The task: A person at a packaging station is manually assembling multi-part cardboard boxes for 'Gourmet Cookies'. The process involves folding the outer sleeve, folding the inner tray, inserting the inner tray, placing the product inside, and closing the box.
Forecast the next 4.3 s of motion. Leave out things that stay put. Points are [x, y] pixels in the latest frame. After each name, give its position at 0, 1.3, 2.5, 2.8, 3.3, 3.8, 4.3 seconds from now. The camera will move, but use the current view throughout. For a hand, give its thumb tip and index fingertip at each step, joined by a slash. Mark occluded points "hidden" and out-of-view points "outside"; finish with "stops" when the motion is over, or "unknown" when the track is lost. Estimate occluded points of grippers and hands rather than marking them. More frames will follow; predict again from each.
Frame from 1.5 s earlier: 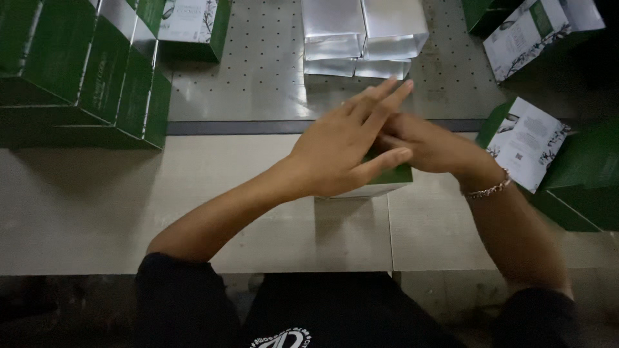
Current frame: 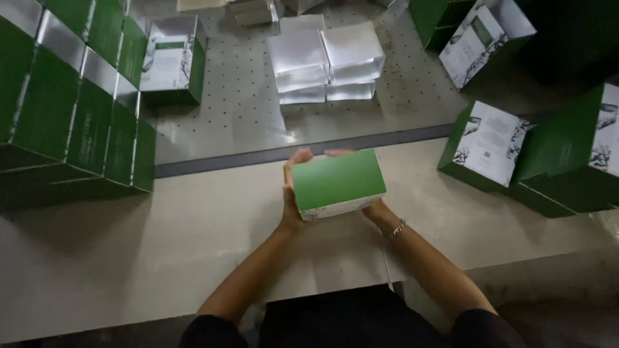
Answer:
green and white cookie box: [339, 185] [344, 189] [338, 178] [342, 181] [328, 181] [325, 177] [330, 171]
left hand: [283, 198]/[301, 156] [328, 238]/[308, 189] [293, 207]/[298, 154] [299, 212]/[294, 173] [290, 211]/[285, 142] [292, 183]/[289, 147] [324, 242]/[299, 186]
right hand: [358, 184]/[340, 155] [374, 203]/[362, 198] [379, 182]/[355, 151] [365, 202]/[361, 179] [433, 195]/[396, 156] [400, 186]/[353, 166] [370, 131]/[311, 104]

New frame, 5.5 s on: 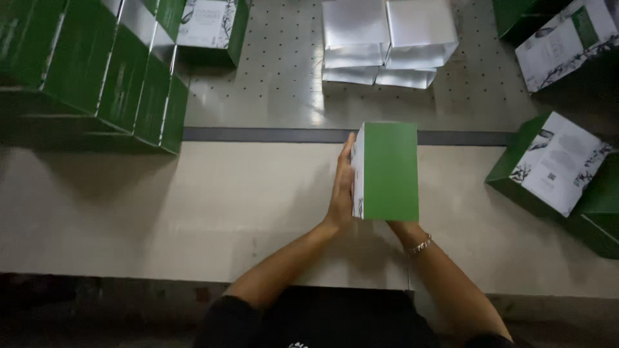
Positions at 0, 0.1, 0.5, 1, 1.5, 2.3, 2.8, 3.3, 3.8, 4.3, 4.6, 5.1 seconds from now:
green and white cookie box: [386, 172] [388, 167] [376, 179] [380, 174] [379, 173] [310, 149] [298, 144] [304, 148] [303, 122] [418, 4] [424, 113] [405, 169]
tape-wrapped brown cardboard block: hidden hidden hidden hidden hidden hidden hidden hidden hidden [299, 161] [277, 153] [276, 161]
silver folded inner tray: [421, 33] [421, 33] [421, 33] [421, 33] [421, 33] [450, 37] [453, 49] [422, 29] stops
left hand: [350, 177]/[355, 141] [345, 185]/[346, 146] [352, 224]/[330, 145] [376, 219]/[333, 140] [363, 219]/[343, 172] [338, 198]/[301, 161] [321, 191]/[284, 154] [320, 195]/[282, 154] [302, 191]/[267, 138] [303, 185]/[270, 141] [301, 193]/[258, 161] [391, 213]/[392, 169]
right hand: [417, 185]/[410, 139] [407, 190]/[406, 149] [418, 219]/[417, 178] [436, 216]/[428, 128] [459, 128]/[408, 119] [481, 58]/[470, 65] [465, 79]/[475, 85] [451, 96]/[448, 82] [330, 173]/[340, 118] [397, 106]/[418, 71] [470, 136]/[436, 119] [458, 165]/[410, 161]

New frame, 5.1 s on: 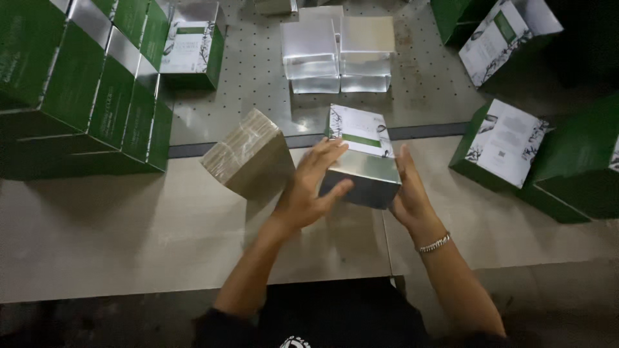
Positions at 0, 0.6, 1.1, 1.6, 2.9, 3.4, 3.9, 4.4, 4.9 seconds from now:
green and white cookie box: [361, 155] [370, 152] [406, 152] [398, 118] [282, 119] [277, 98] [200, 87] [175, 32] [179, 27]
tape-wrapped brown cardboard block: [249, 155] [249, 155] [249, 160] [327, 188] [346, 189] stops
left hand: [352, 192]/[346, 152] [316, 137]/[337, 119] [273, 191]/[213, 169] [327, 220]/[306, 181] [255, 156]/[267, 142] [271, 163]/[244, 147] [190, 141]/[177, 144] [190, 46]/[140, 58] [204, 56]/[186, 32]
right hand: [405, 146]/[368, 150] [394, 190]/[415, 152] [407, 189]/[427, 161] [389, 167]/[417, 148] [322, 145]/[319, 121] [300, 140]/[312, 100] [310, 151]/[304, 141] stops

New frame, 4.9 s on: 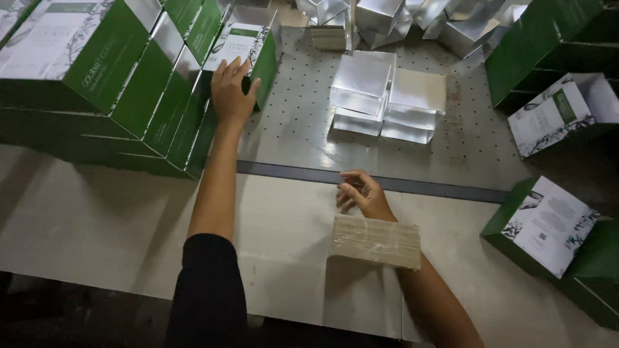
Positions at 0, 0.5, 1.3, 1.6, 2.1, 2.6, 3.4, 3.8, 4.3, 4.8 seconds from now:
tape-wrapped brown cardboard block: [375, 243] [375, 243] [375, 243] [375, 243] [375, 243] [375, 243] [375, 243] [362, 239] [291, 201] [291, 201]
silver folded inner tray: [417, 97] [417, 97] [417, 97] [417, 97] [417, 97] [417, 97] [417, 97] [417, 97] [421, 96] [412, 163]
left hand: [261, 83]/[250, 60] [257, 80]/[252, 62] [271, 112]/[239, 111] [270, 113]/[244, 112] [270, 113]/[245, 112] [251, 89]/[240, 72] [304, 219]/[322, 174] [344, 271]/[333, 239] [300, 239]/[271, 210] [356, 300]/[337, 274]
right hand: [342, 194]/[340, 183] [346, 190]/[342, 181] [349, 186]/[344, 178] [348, 185]/[343, 178] [348, 186]/[344, 178] [348, 185]/[344, 179] [352, 183]/[346, 177] [403, 160]/[387, 163] [441, 110]/[450, 111] [465, 174]/[441, 165]

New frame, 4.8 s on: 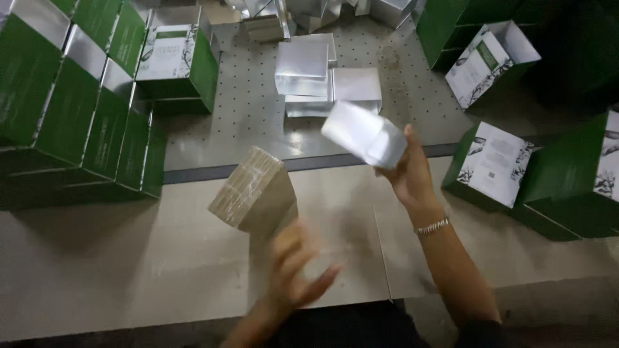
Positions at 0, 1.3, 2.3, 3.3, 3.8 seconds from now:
tape-wrapped brown cardboard block: [253, 193] [253, 193] [253, 193] [328, 204] [334, 180]
silver folded inner tray: [365, 135] [381, 178] [376, 175] [356, 139] [343, 184]
left hand: [335, 273]/[311, 253] [337, 183]/[344, 165] [229, 292]/[226, 278] [288, 216]/[300, 151] [304, 214]/[302, 163]
right hand: [409, 132]/[390, 131] [436, 178]/[398, 186] [409, 196]/[388, 184] [394, 172]/[404, 119] [366, 213]/[374, 163]

